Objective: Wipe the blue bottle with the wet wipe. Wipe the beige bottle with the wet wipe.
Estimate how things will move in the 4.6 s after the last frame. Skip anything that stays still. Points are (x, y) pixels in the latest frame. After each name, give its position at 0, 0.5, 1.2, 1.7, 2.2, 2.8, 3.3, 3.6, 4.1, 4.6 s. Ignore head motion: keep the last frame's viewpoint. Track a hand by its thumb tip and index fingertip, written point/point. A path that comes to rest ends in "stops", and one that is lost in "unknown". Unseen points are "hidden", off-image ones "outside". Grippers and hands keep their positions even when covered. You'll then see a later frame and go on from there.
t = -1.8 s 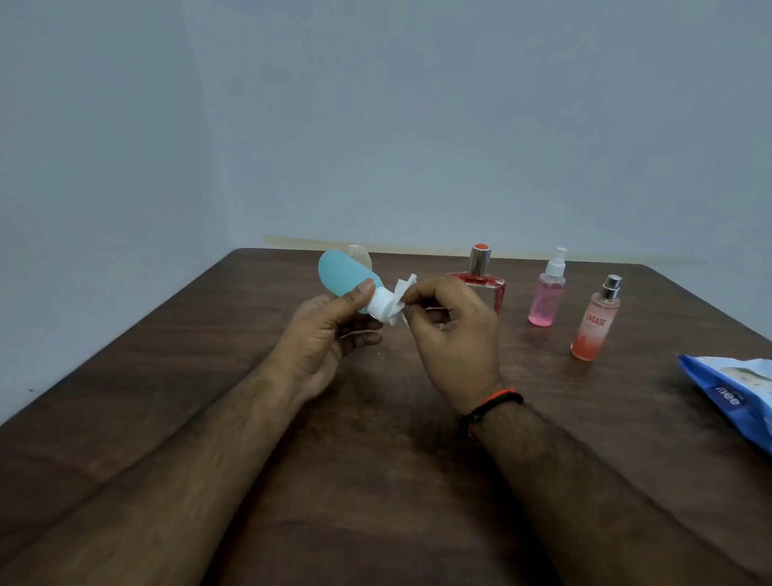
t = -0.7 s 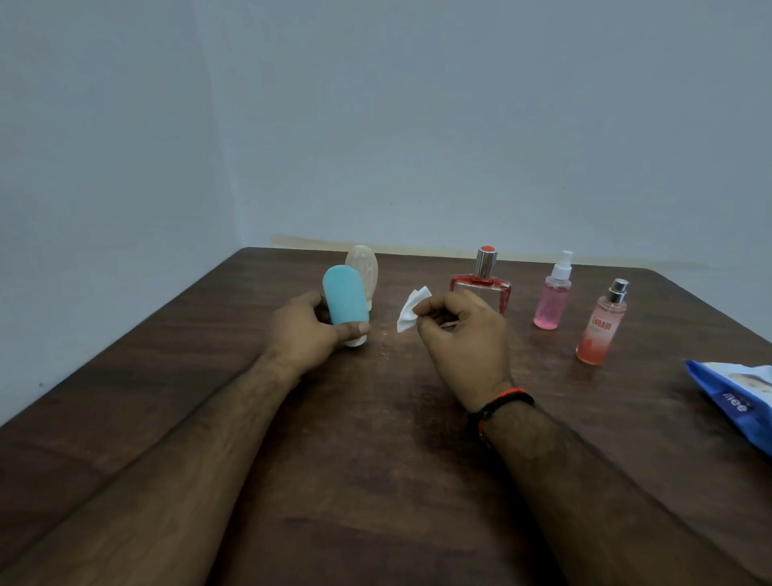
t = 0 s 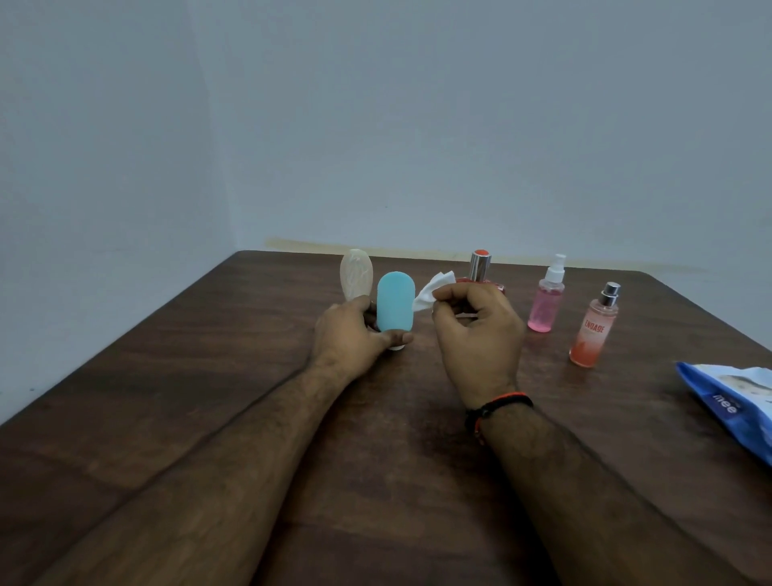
blue squeeze bottle: (394, 308) (406, 293) stops
beige squeeze bottle: (356, 278) (356, 278) (351, 278) (377, 331) (378, 323) (387, 336) (377, 339) (364, 312) (397, 340) (394, 327)
white wet wipe: (432, 290) (433, 286) (420, 289) (383, 299) (358, 331) (402, 295) (367, 317) (359, 325) (411, 284) (394, 295)
left hand: (413, 334)/(379, 309) (332, 287)/(311, 277) (367, 311)/(340, 289) (383, 377)/(360, 346) (383, 374)/(373, 341) (399, 377)/(376, 353) (391, 376)/(377, 349) (381, 361)/(366, 335) (402, 377)/(380, 348) (393, 367)/(383, 338)
right hand: (444, 301)/(437, 293) (444, 301)/(438, 291) (435, 302)/(427, 291) (404, 308)/(394, 294) (372, 330)/(362, 321) (418, 305)/(409, 292) (389, 324)/(373, 314) (386, 332)/(366, 324) (426, 298)/(418, 283) (413, 305)/(403, 294)

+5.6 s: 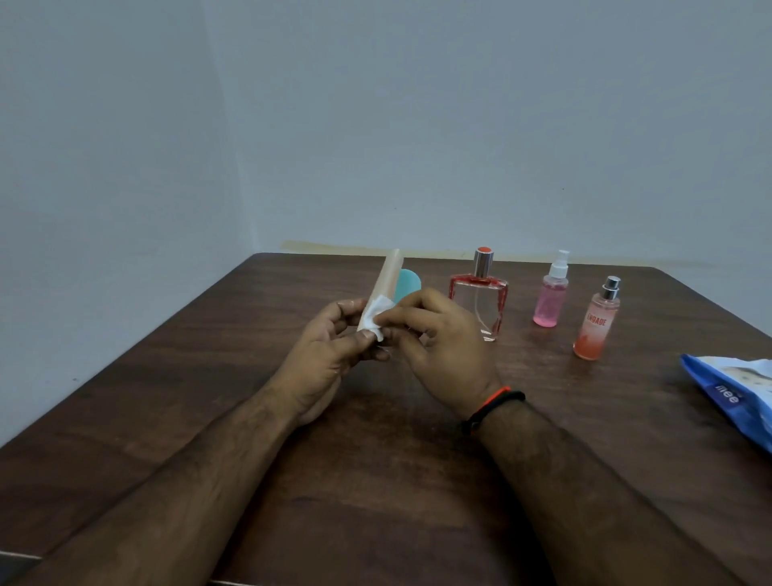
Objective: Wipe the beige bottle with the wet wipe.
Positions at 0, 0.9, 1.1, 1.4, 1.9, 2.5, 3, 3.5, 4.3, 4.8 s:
beige squeeze bottle: (385, 290) (385, 292) (398, 311) (409, 315) (403, 312) (399, 296) (398, 301) (378, 290) (363, 287) (363, 290)
white wet wipe: (374, 318) (388, 300) (391, 286) (436, 265) (438, 266) (376, 309) (428, 285) (369, 326) (379, 315) (382, 312)
left hand: (372, 333)/(377, 308) (366, 327)/(393, 316) (382, 340)/(407, 331) (384, 347)/(409, 334) (372, 338)/(391, 313) (365, 327)/(379, 307) (374, 332)/(393, 314) (368, 328)/(386, 319) (367, 324)/(374, 309) (371, 324)/(379, 309)
right hand: (394, 323)/(382, 312) (401, 310)/(395, 301) (409, 297)/(403, 286) (448, 278)/(444, 261) (456, 278)/(440, 264) (400, 314)/(384, 304) (434, 285)/(434, 259) (387, 334)/(376, 320) (396, 322)/(387, 311) (397, 318)/(386, 307)

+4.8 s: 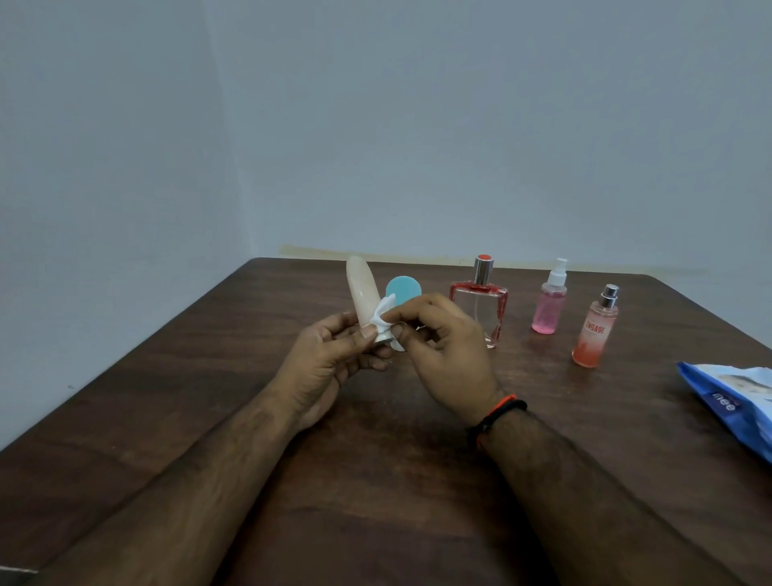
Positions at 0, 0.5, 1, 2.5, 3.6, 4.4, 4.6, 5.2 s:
beige squeeze bottle: (364, 296) (347, 310) (352, 307) (387, 330) (374, 302) (385, 282) stops
white wet wipe: (384, 319) (409, 289) (362, 334) (410, 312) (385, 336) (440, 302) stops
left hand: (373, 331)/(380, 315) (353, 311)/(374, 317) (355, 315)/(376, 316) (390, 363)/(366, 344) (382, 342)/(355, 332) (385, 306)/(375, 303) (385, 305)/(375, 302) (362, 327)/(372, 310)
right hand: (399, 325)/(388, 314) (423, 305)/(414, 291) (375, 347)/(367, 347) (429, 303)/(421, 290) (396, 331)/(385, 326) (455, 303)/(447, 294) stops

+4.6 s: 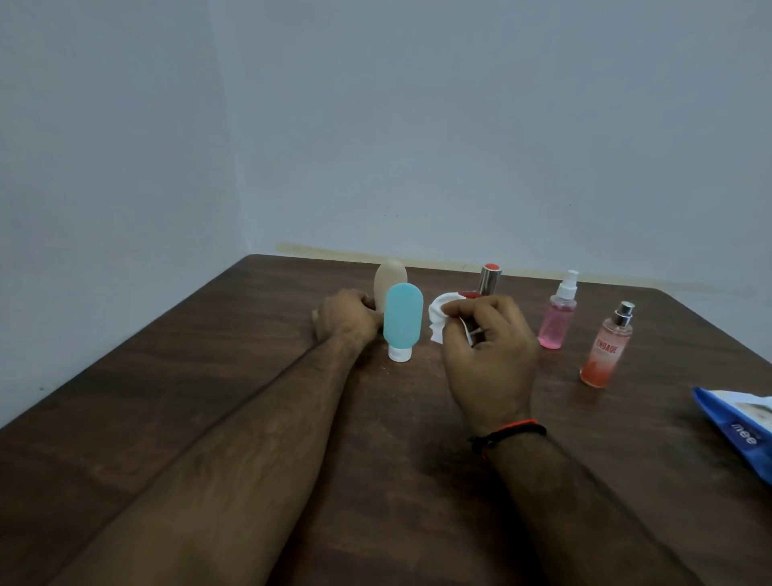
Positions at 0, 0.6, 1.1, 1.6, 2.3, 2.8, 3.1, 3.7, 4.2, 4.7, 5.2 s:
blue squeeze bottle: (403, 320) (403, 320) (405, 326) (381, 328) stops
white wet wipe: (443, 314) (446, 317) (437, 327) (442, 329) (512, 360) (534, 357) (531, 357) (585, 369) (654, 391) stops
left hand: (384, 311)/(373, 307) (359, 335)/(370, 317) (411, 353)/(390, 317) (392, 360)/(372, 328) (433, 372)/(419, 344) (505, 346)/(431, 306) (504, 337)/(441, 307) (526, 378)/(488, 337) (622, 375)/(575, 338) (596, 384)/(572, 361) (591, 370)/(562, 347)
right hand: (457, 316)/(450, 306) (461, 319)/(453, 309) (453, 327)/(443, 317) (459, 329)/(447, 319) (529, 360)/(518, 349) (550, 364)/(541, 348) (548, 362)/(539, 348) (597, 382)/(588, 367) (673, 403)/(664, 382) stops

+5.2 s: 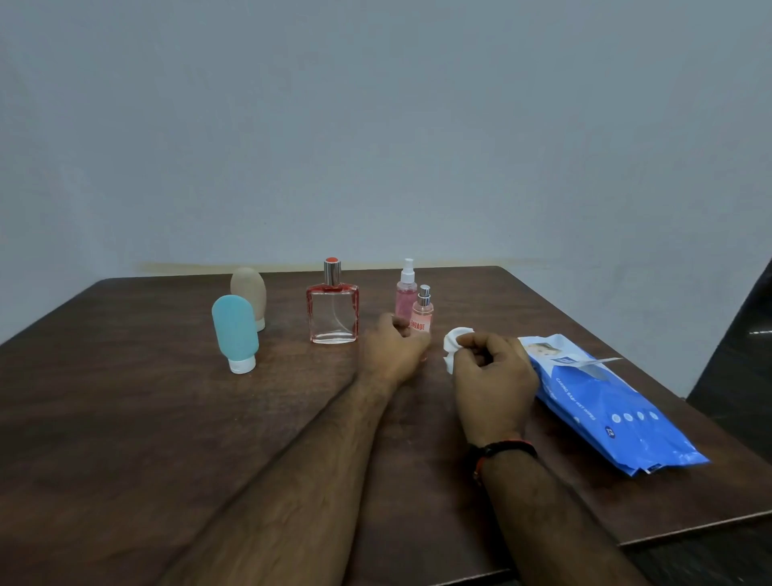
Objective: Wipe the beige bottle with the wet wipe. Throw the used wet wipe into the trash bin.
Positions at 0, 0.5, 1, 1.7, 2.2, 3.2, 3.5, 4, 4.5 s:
white wet wipe: (455, 346) (451, 345) (449, 344) (452, 342) (453, 346) (337, 366) (319, 396) (327, 385) (323, 387)
left hand: (424, 339)/(405, 324) (401, 315)/(385, 301) (399, 312)/(390, 304) (399, 326)/(409, 323) (431, 360)/(420, 334) (332, 356)/(343, 349) (314, 368)/(315, 374) (327, 393)/(319, 366) (297, 374)/(317, 371)
right hand: (467, 353)/(458, 337) (465, 352)/(455, 337) (463, 352)/(454, 337) (465, 350)/(456, 335) (466, 353)/(458, 339) (338, 371)/(345, 342) (326, 377)/(324, 353) (338, 365)/(337, 354) (357, 381)/(332, 377)

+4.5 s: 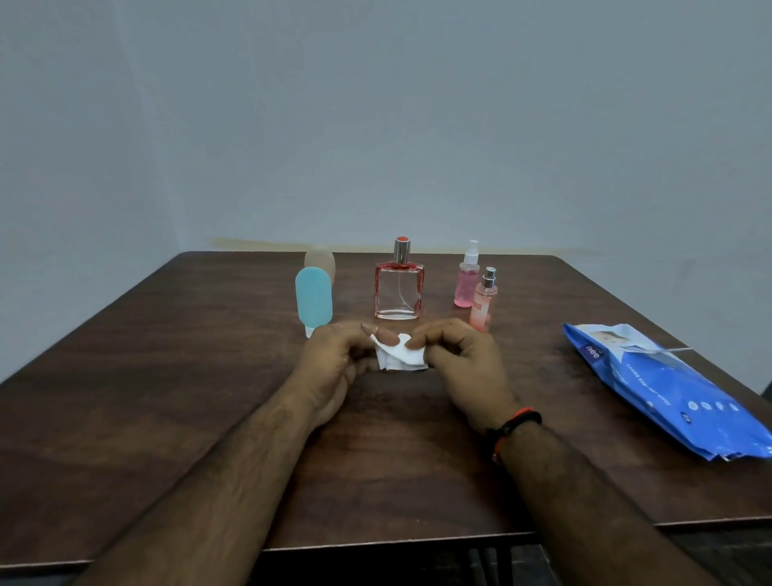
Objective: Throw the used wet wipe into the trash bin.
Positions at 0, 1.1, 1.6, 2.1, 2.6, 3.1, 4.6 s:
white wet wipe: (401, 354) (446, 418) (569, 490) outside outside outside outside
left hand: (376, 341)/(396, 338) (434, 402)/(426, 397) (554, 471)/(540, 477) (730, 584)/(715, 566) outside outside outside
right hand: (430, 352)/(411, 345) (449, 425)/(447, 391) (556, 496)/(555, 463) outside/(726, 570) outside outside outside

